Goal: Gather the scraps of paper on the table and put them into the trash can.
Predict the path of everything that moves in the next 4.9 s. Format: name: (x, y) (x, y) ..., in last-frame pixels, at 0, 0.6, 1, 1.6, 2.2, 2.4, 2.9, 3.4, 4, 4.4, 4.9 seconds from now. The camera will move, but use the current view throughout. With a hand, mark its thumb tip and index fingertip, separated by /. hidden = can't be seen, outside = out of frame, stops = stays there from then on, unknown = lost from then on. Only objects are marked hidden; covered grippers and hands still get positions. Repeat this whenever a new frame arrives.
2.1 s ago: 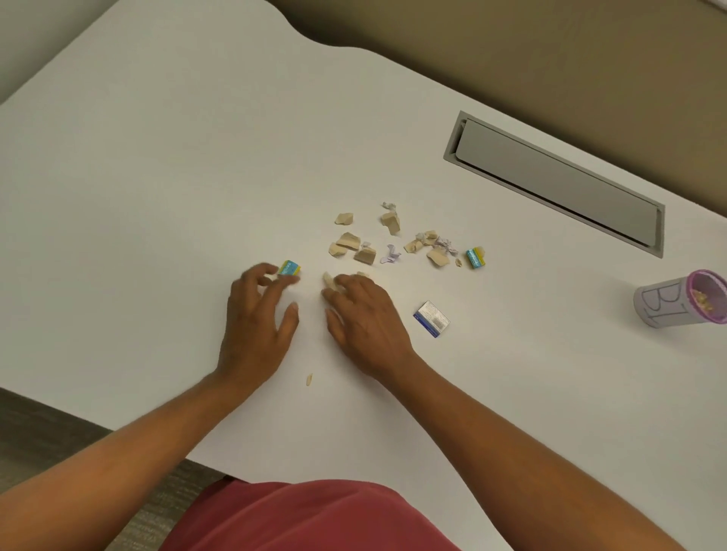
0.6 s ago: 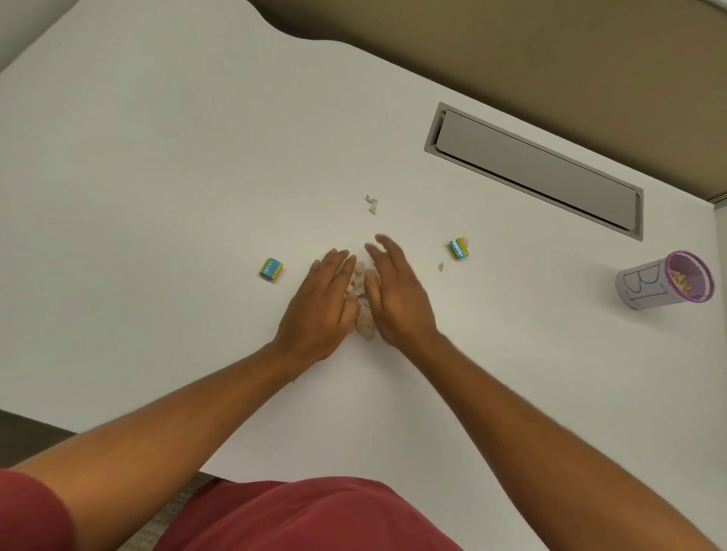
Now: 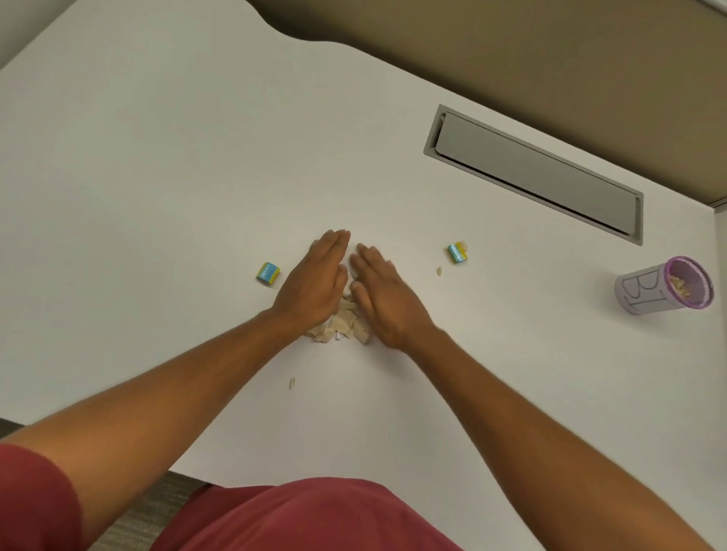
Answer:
first bunch of paper scraps: (344, 322) (354, 308) (341, 311) (349, 316) (352, 315) (354, 311) (360, 306) (429, 308) (672, 295) (711, 270) (685, 282)
left hand: (339, 264)/(341, 232) (364, 348)/(341, 286) (347, 356)/(323, 290) (316, 359)/(309, 316) (342, 356)/(355, 283) (347, 327)/(359, 294) (328, 313)/(336, 316) (413, 298)/(413, 288) (662, 292)/(648, 281) (722, 271)/(711, 261) (726, 264)/(712, 251)
right hand: (358, 282)/(357, 255) (376, 320)/(375, 280) (358, 301)/(363, 264) (366, 363)/(382, 317) (362, 346)/(367, 282) (370, 332)/(358, 294) (385, 325)/(368, 320) (457, 324)/(456, 310) (701, 308)/(698, 296) (712, 280)/(712, 272) (713, 291)/outside

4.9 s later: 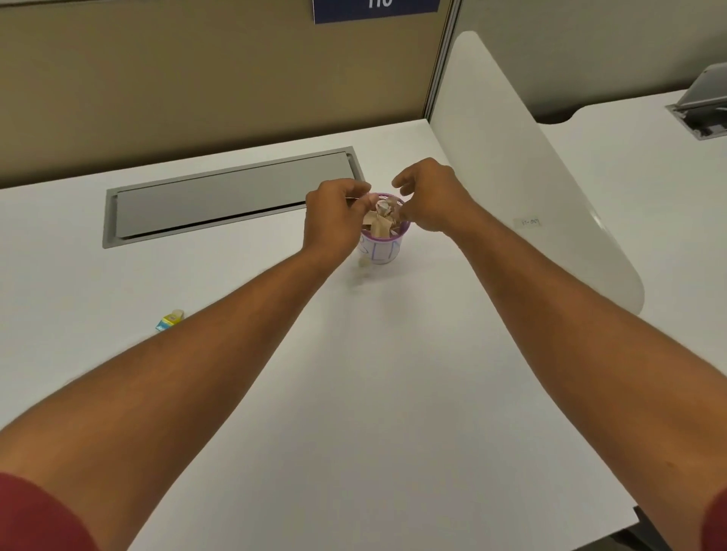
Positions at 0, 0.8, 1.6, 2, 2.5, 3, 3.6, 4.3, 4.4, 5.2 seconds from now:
left hand: (370, 192)/(363, 185) (327, 328)/(311, 301) (331, 339)/(311, 299) (331, 340)/(310, 298) (330, 339)/(310, 299) (330, 339)/(309, 299) (290, 383)/(279, 342) (57, 508)/(41, 479) (50, 511)/(34, 480) (37, 489)/(28, 447)
right hand: (395, 215)/(398, 184) (389, 209)/(383, 199) (366, 304)/(341, 281) (363, 300)/(355, 301) (371, 224)/(373, 215) (388, 235)/(378, 233) (301, 365)/(288, 330) (154, 360)/(155, 332) (154, 370)/(159, 358) (183, 337)/(163, 311)

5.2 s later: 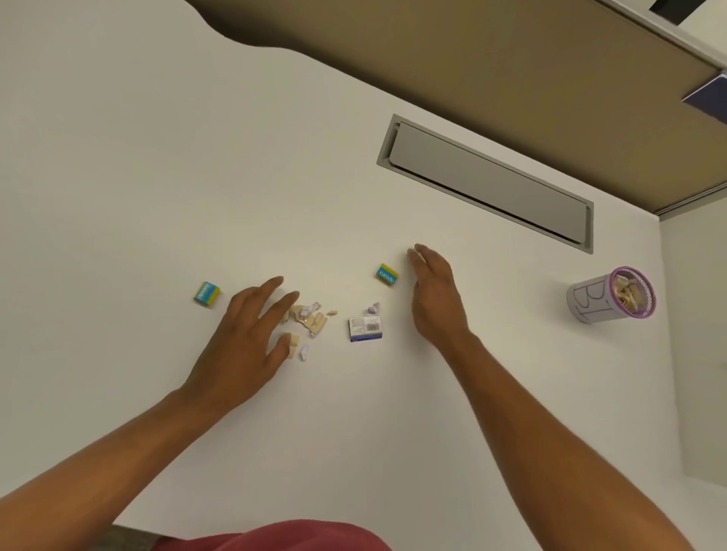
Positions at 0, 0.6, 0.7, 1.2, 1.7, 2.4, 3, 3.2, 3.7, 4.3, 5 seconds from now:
second bunch of paper scraps: (306, 326) (301, 327) (301, 326) (301, 325) (296, 328) (296, 328) (293, 320) (293, 330) (322, 326) (507, 346) (650, 293)
left hand: (286, 333)/(291, 296) (280, 358)/(275, 301) (283, 351)/(280, 296) (268, 356)/(262, 300) (227, 344)/(242, 313) (261, 386)/(255, 330) (262, 386)/(254, 328) (263, 386)/(255, 328) (262, 385)/(253, 329) (357, 427)/(369, 371) (499, 412)/(504, 374)
right hand: (425, 283)/(416, 251) (367, 312)/(357, 306) (355, 314)/(345, 305) (317, 360)/(316, 307) (276, 366)/(306, 297) (295, 354)/(346, 282) (297, 341)/(277, 305) (313, 354)/(292, 320) (326, 328)/(319, 326) (505, 346)/(500, 331) (655, 297)/(651, 288)

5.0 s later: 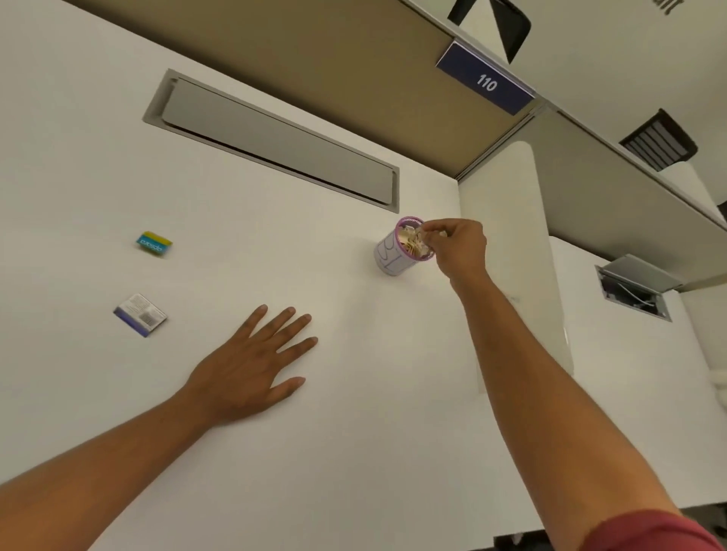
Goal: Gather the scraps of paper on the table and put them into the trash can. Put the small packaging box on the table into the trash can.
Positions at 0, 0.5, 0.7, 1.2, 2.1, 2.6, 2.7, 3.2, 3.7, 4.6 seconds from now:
small blue and yellow box: outside outside outside outside outside outside outside outside outside (384, 245)
small blue and yellow box: (154, 243) (154, 243) (154, 243) (154, 243) (154, 243) (154, 243) (154, 243) (154, 243) (152, 241) (429, 239)
left hand: (299, 373)/(309, 335) (300, 370)/(311, 332) (298, 369)/(310, 333) (300, 369)/(312, 332) (149, 416)/(148, 372) outside outside outside outside (388, 252)/(385, 238)
right hand: (427, 238)/(423, 231) (427, 239)/(429, 225) (419, 245)/(417, 241) (431, 245)/(430, 230) (36, 308)/(18, 299) outside outside (58, 281)/(41, 288) (156, 253)/(150, 250) (438, 246)/(434, 252)

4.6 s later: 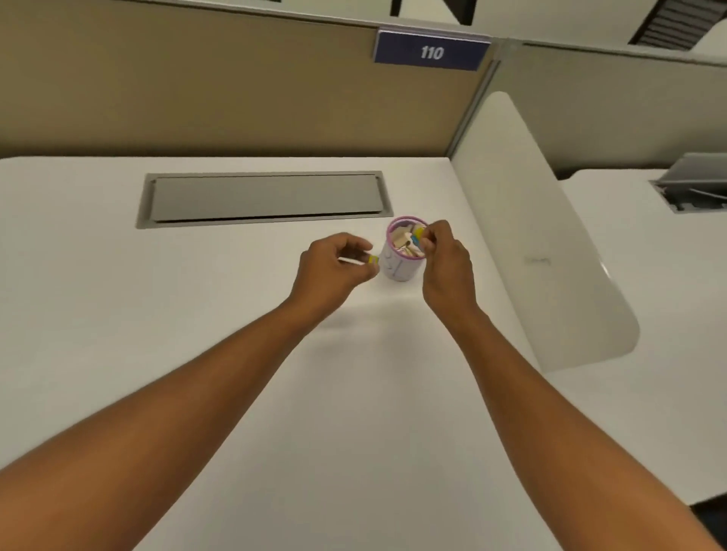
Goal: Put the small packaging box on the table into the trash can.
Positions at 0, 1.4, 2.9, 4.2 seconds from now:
small blue and yellow box: (370, 260) (403, 242) stops
white box with blue stripe: (173, 402) (173, 402) (355, 260) (427, 234)
left hand: (376, 266)/(369, 253) (298, 289)/(309, 286) (362, 276)/(358, 244) (392, 226)/(386, 228)
right hand: (429, 240)/(428, 247) (434, 254)/(417, 241) (391, 351)/(394, 320) (392, 352)/(393, 322)

